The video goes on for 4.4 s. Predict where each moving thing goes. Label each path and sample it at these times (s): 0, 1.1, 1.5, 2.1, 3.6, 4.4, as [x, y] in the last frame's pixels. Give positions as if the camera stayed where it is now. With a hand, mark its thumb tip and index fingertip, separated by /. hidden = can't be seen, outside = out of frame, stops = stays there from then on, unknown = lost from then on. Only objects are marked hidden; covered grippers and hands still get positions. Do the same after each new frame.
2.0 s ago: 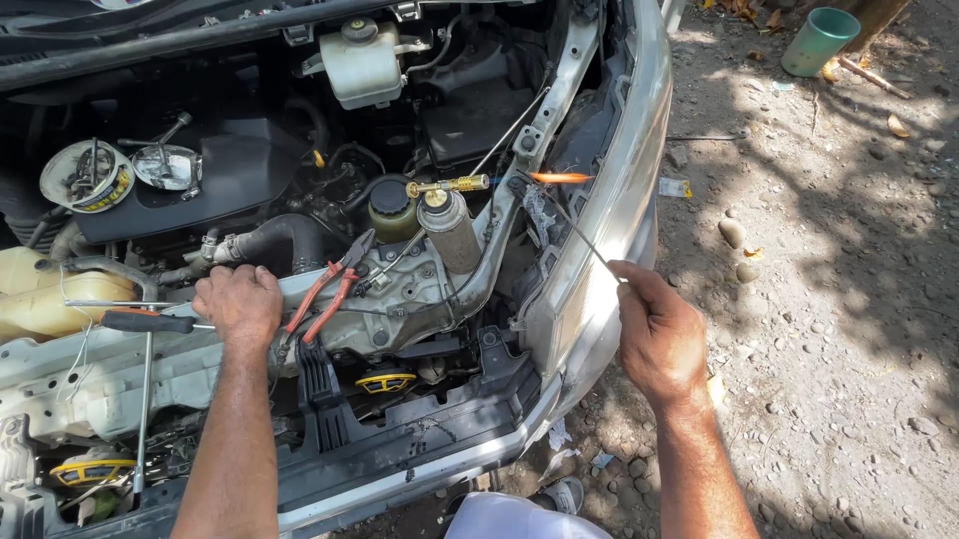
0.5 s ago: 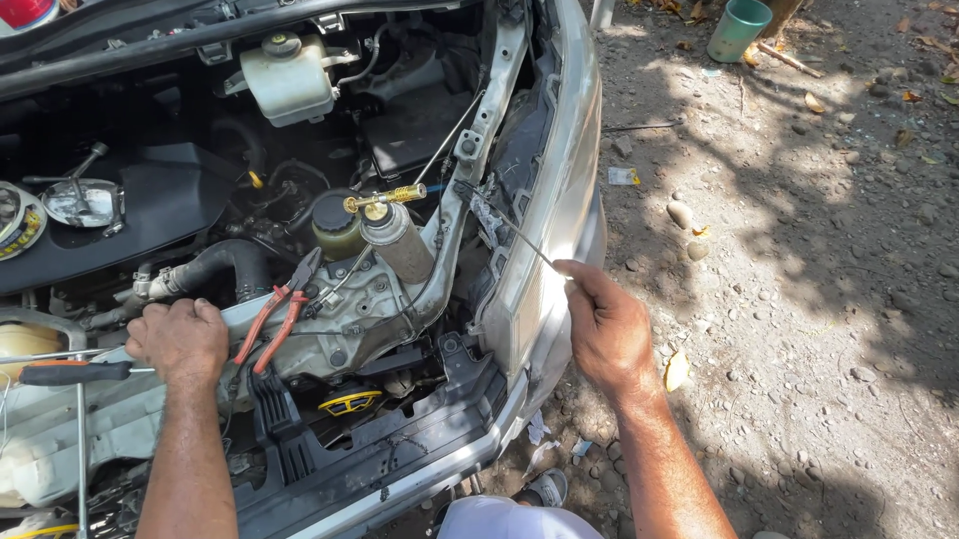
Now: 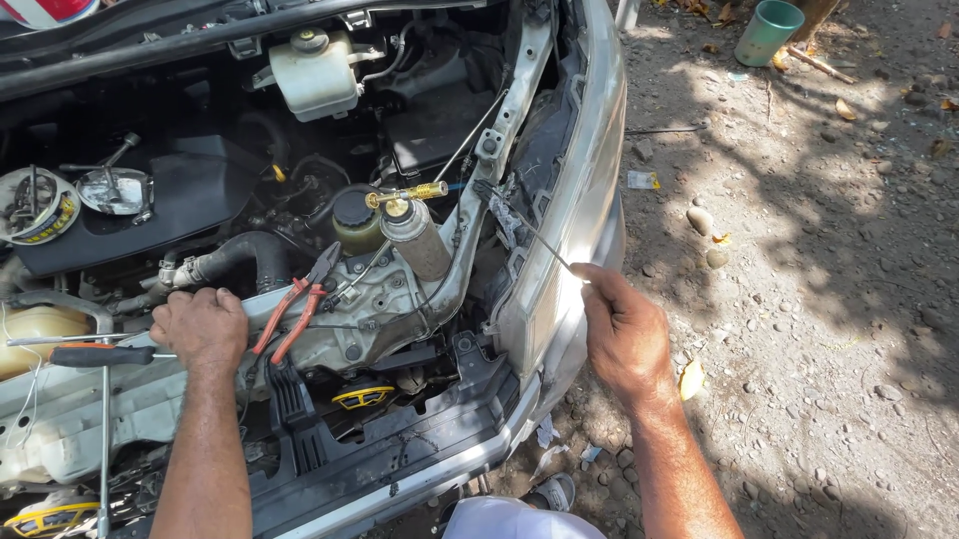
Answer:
thin metal rod: [545, 244] [552, 260] [489, 437] [482, 439] [440, 449] [456, 448]
left hand: [222, 292]/[216, 302] [233, 286]/[223, 299] [235, 296]/[229, 302] [241, 297]/[234, 304] unknown
right hand: [589, 294]/[578, 270] [588, 296]/[578, 275] [540, 434]/[536, 451] [507, 444]/[497, 433] [433, 470]/[433, 459] [447, 455]/[441, 444]

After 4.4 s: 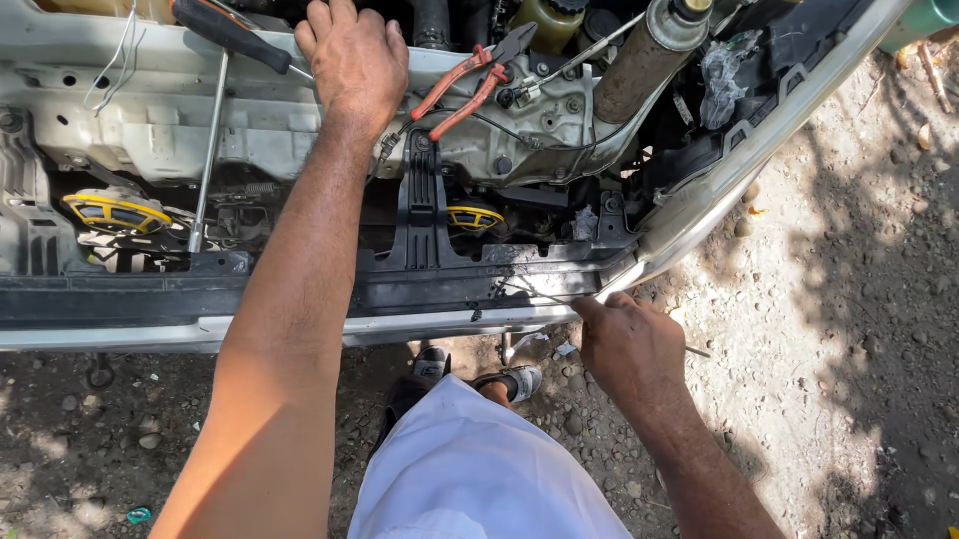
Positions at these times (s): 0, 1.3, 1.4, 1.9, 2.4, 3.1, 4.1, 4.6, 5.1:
thin metal rod: [599, 313] [587, 315] [587, 312] [584, 316] [582, 312] [577, 312] [597, 320] [597, 319] [595, 312]
right hand: [590, 316]/[577, 303] [579, 322]/[573, 313] [578, 320]/[573, 312] [574, 324]/[567, 309] [574, 321]/[562, 304] [564, 323]/[560, 307] [594, 325]/[583, 308] [591, 332]/[580, 318] [586, 324]/[583, 317]

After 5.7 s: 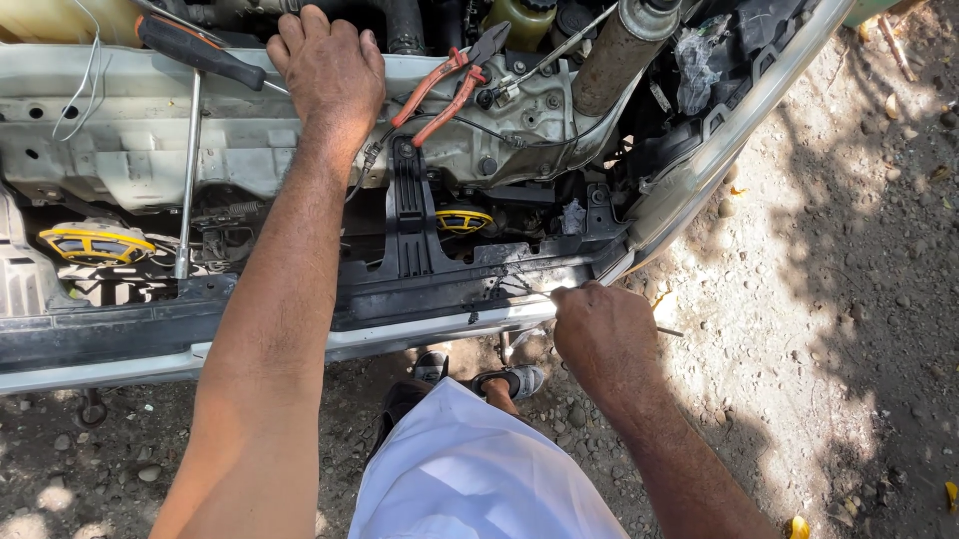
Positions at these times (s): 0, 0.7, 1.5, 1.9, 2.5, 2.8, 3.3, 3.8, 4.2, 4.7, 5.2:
thin metal rod: [581, 304] [575, 304] [576, 303] [572, 295] [564, 294] [569, 296] [615, 265] [802, 186] [802, 169] [771, 163] [765, 167]
left hand: [367, 31]/[343, 38] [368, 30]/[343, 37] [366, 31]/[341, 42] [367, 33]/[346, 41] [365, 36]/[342, 42] [361, 37]/[341, 44] [352, 26]/[332, 33] [365, 37]/[332, 40] [352, 28]/[326, 37] [335, 19]/[308, 25] [330, 18]/[301, 33]
right hand: [572, 313]/[560, 302] [565, 312]/[555, 302] [563, 310]/[558, 305] [562, 299]/[567, 306] [553, 293]/[550, 301] [564, 299]/[553, 297] [624, 300]/[609, 292] [819, 242]/[825, 218] [813, 223]/[815, 200] [779, 214]/[775, 194] [775, 215]/[769, 194]

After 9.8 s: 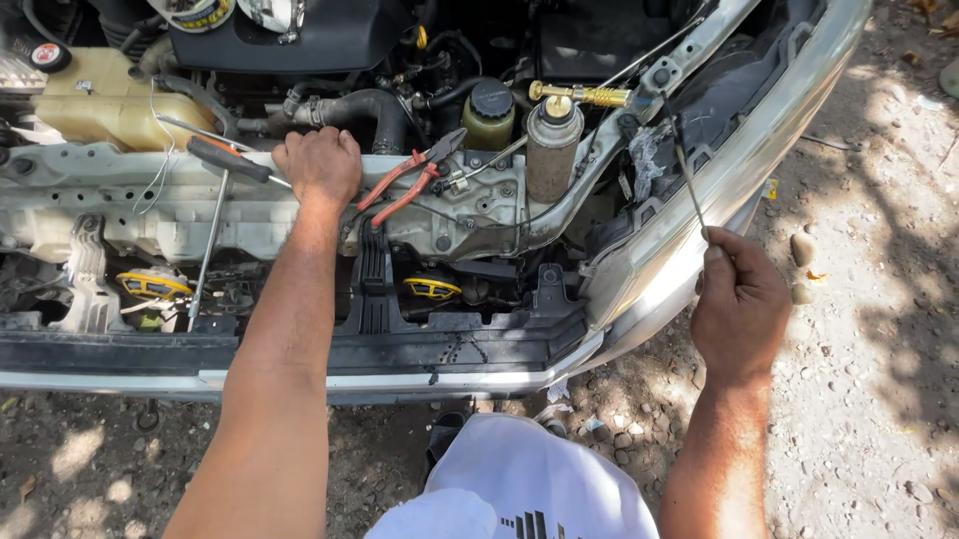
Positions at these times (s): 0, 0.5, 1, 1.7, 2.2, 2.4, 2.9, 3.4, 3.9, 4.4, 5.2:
thin metal rod: [692, 195] [686, 195] [691, 196] [691, 207] [685, 204] [687, 206] [683, 210] [683, 209] [689, 207] [719, 214] [728, 209]
right hand: [714, 252]/[708, 234] [709, 255]/[706, 236] [710, 252]/[703, 236] [710, 260]/[704, 242] [706, 263]/[701, 247] [707, 264]/[702, 247] [704, 265]/[698, 249] [703, 265]/[697, 248] [710, 266]/[710, 246] [743, 271]/[749, 248] [753, 268]/[759, 247]

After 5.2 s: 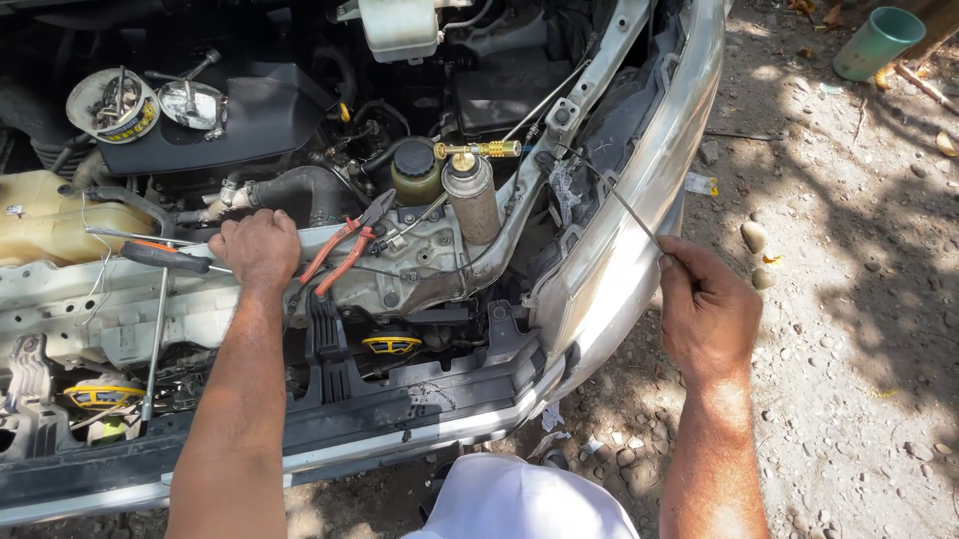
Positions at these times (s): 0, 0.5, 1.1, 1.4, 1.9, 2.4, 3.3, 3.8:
thin metal rod: [632, 211] [631, 212] [629, 211] [629, 211] [631, 210] [635, 208] [528, 380] [524, 375]
right hand: [668, 261]/[669, 240] [668, 261]/[668, 241] [668, 261]/[669, 240] [667, 260]/[668, 239] [668, 258]/[669, 238] [673, 254]/[672, 233] [533, 384]/[517, 376] [529, 382]/[515, 374]

